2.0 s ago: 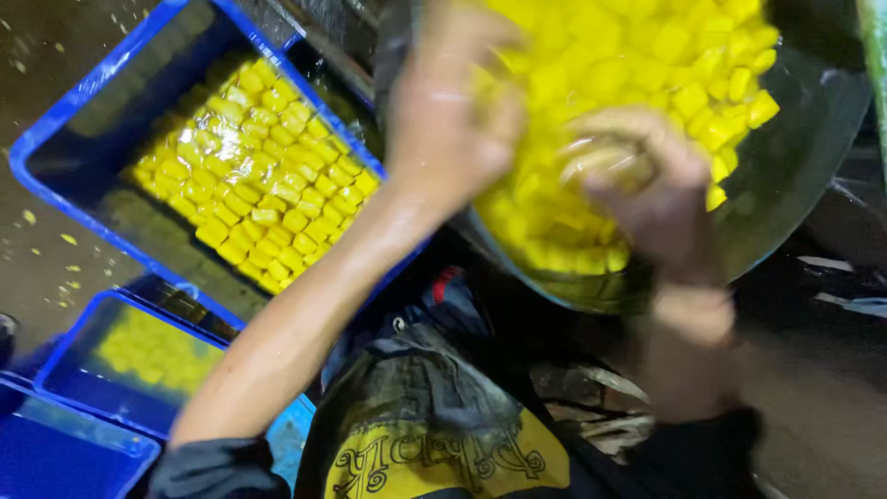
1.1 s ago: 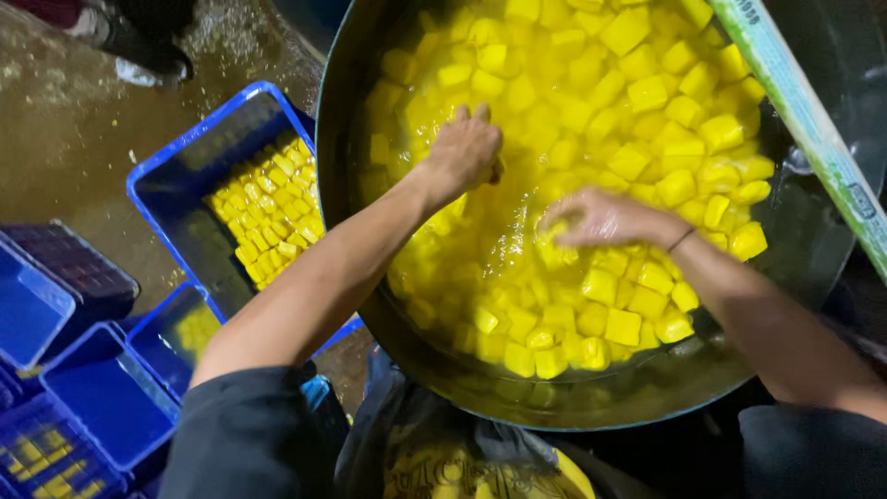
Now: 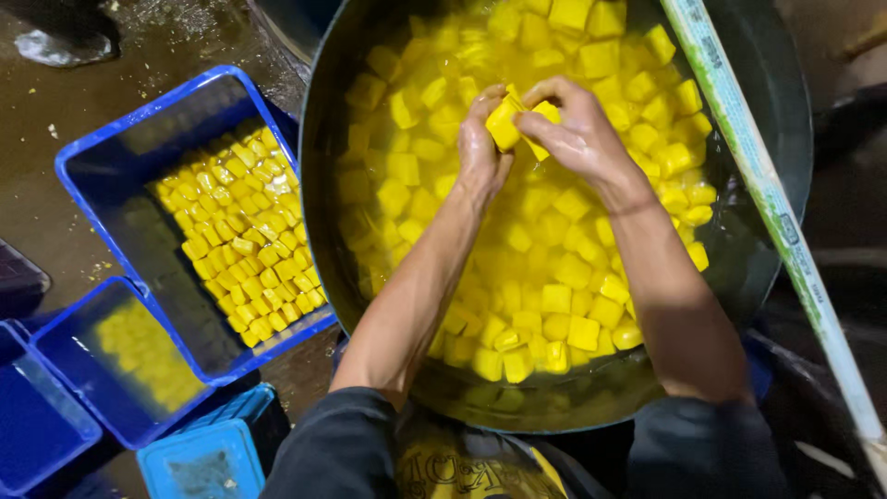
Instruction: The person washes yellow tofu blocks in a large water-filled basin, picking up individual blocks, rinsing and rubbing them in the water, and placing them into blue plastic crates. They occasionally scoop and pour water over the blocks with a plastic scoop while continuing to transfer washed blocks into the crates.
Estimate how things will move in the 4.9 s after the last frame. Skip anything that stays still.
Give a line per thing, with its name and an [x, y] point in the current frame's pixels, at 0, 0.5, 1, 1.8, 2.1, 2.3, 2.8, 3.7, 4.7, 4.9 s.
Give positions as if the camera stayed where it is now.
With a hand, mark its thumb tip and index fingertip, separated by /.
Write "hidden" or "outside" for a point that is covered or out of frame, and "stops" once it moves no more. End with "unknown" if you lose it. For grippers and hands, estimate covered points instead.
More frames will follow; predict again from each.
stack of yellow tofu blocks: [516, 122] [414, 50] [291, 137] [267, 167] hidden hidden hidden hidden hidden hidden
stack of yellow tofu blocks: hidden hidden hidden hidden hidden hidden hidden hidden [496, 113] [423, 50]
left hand: [495, 99]/[506, 85] [369, 21]/outside [259, 123]/[260, 83] [338, 231]/[322, 207] [336, 256]/[317, 225] [334, 247]/[314, 220] [482, 236]/[491, 212] [468, 160]/[461, 145] [471, 87]/[491, 64] [377, 22]/outside
right hand: [513, 124]/[522, 104] [415, 67]/[403, 37] [350, 194]/[350, 144] [238, 186]/[269, 160] [246, 217]/[277, 187] [258, 205]/[270, 185] [510, 269]/[511, 246] [525, 121]/[502, 101] [483, 66]/[476, 65] [453, 67]/[456, 59]

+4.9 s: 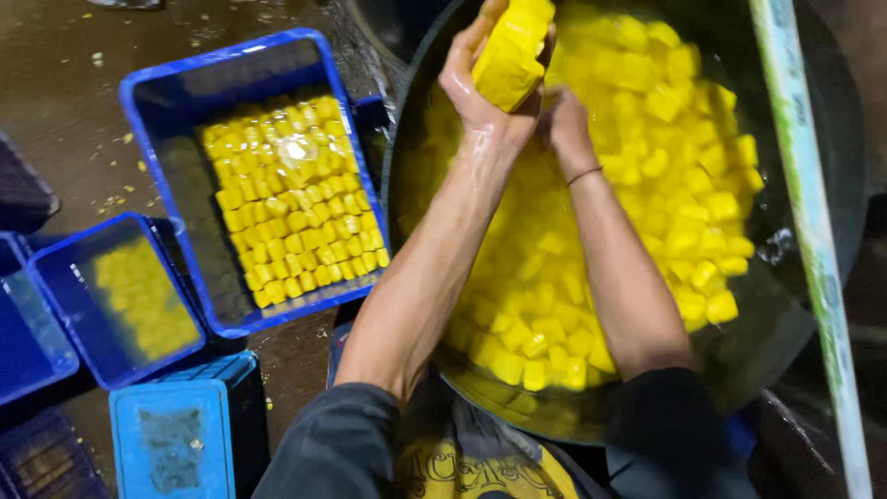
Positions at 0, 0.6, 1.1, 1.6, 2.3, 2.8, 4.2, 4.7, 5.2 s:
stack of yellow tofu blocks: [513, 53] [349, 140] [289, 166] hidden hidden hidden hidden hidden hidden
stack of yellow tofu blocks: hidden hidden hidden hidden hidden hidden [547, 126] [386, 52] [351, 216]
left hand: [477, 19]/outside [344, 125]/[364, 100] [275, 159]/[307, 156] [295, 224]/[270, 192] [517, 277]/[539, 269] [493, 260]/[499, 258] [523, 96]/[546, 95] [336, 20]/[374, 9] [355, 194]/[378, 185]
right hand: [529, 75]/[532, 69] [344, 206]/[353, 146] [231, 160]/[239, 153] [186, 140]/[214, 128] [559, 295]/[567, 269] [554, 258]/[548, 237] [567, 122]/[572, 111] [506, 172]/[511, 155] [315, 227]/[324, 162]

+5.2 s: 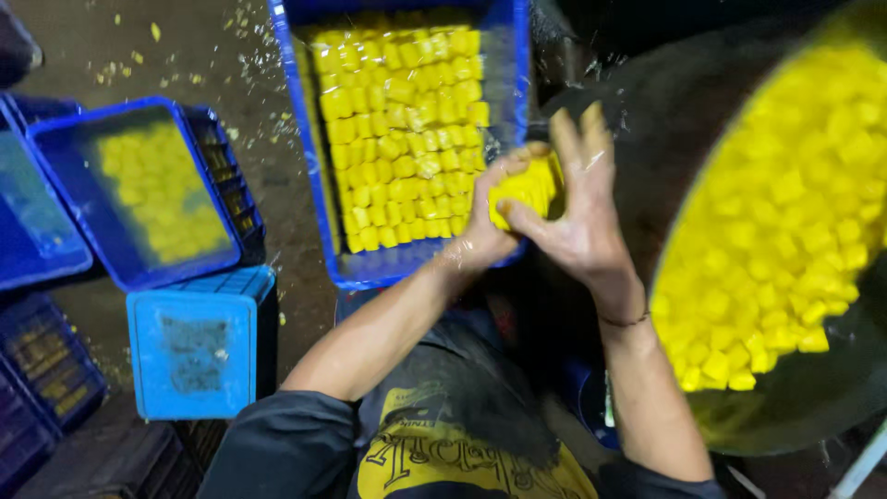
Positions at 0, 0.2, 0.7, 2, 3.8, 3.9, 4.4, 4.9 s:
stack of yellow tofu blocks: [525, 191] [510, 175] hidden hidden hidden hidden hidden hidden
stack of yellow tofu blocks: hidden hidden hidden hidden [724, 52] [696, 48] [537, 149] [368, 48]
left hand: [511, 158]/[537, 153] [465, 137]/[506, 132] [435, 170]/[431, 136] [589, 216]/[589, 212] outside outside [526, 116]/[558, 92] [387, 110]/[363, 88]
right hand: [512, 207]/[548, 139] [493, 172]/[486, 148] [408, 82]/[442, 54] [629, 259]/[632, 240] [647, 189]/[644, 173] [654, 201]/[662, 168] [528, 189]/[586, 109] [333, 46]/[352, 36]

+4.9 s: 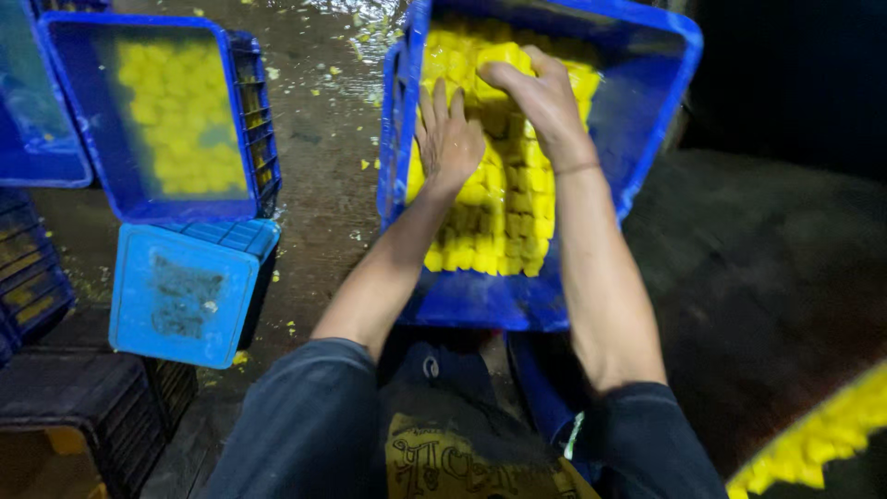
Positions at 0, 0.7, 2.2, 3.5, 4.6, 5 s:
stack of yellow tofu blocks: hidden hidden hidden outside [598, 167] hidden
left hand: [479, 120]/[458, 86] [553, 114]/[539, 53] [736, 280]/[772, 264] outside [555, 108]/[555, 107] [488, 144]/[501, 103]
right hand: [471, 61]/[487, 46] [558, 253]/[557, 209] [838, 262]/[866, 246] [809, 246]/[844, 222] [583, 165]/[577, 143] [505, 107]/[562, 77]

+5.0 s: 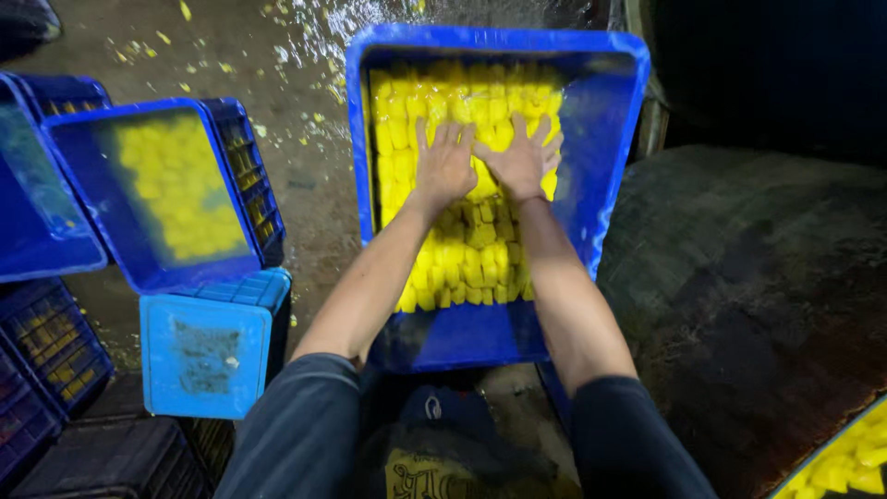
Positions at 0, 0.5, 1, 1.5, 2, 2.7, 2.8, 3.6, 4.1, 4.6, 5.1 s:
stack of yellow tofu blocks: hidden hidden hidden hidden [801, 225] [845, 286] [851, 273] [690, 288] [516, 164] hidden hidden
left hand: [467, 162]/[474, 119] [635, 161]/[665, 109] [658, 319]/[647, 316] [711, 254]/[712, 245] [792, 240]/[826, 217] [856, 231]/[872, 229] [874, 235]/outside [671, 217]/[702, 178] [457, 110]/[497, 104] [441, 159]/[420, 107] [767, 262]/[812, 220]
right hand: [472, 126]/[527, 85] [563, 364]/[582, 328] [695, 380]/[722, 369] [785, 306]/[804, 297] [806, 265]/[826, 237] outside outside [681, 406]/[751, 352] [496, 162]/[485, 132] [403, 58]/[420, 30] outside/[730, 468]

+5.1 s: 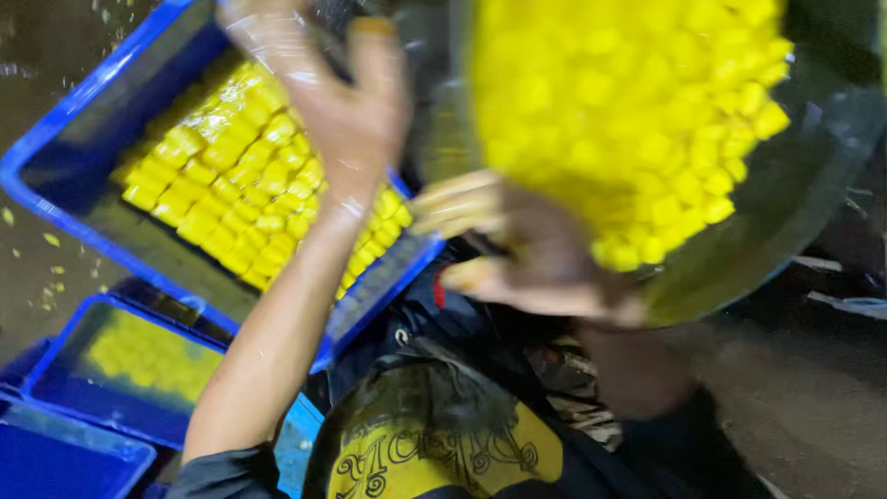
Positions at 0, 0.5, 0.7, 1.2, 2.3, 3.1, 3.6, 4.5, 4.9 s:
stack of yellow tofu blocks: hidden hidden hidden [539, 56] outside [363, 186] [203, 75] hidden hidden
left hand: [375, 49]/outside [515, 165]/[514, 166] [513, 141]/[529, 127] [537, 73]/[546, 31] outside [314, 136]/[347, 98] [240, 146]/[196, 112] [578, 141]/[601, 112] [506, 179]/[502, 179]
right hand: [455, 275]/[442, 228] [596, 165]/[581, 141] [613, 113]/[599, 92] outside outside [347, 236]/[310, 147] [166, 100]/[180, 42] [627, 166]/[640, 139] [554, 185]/[548, 165]

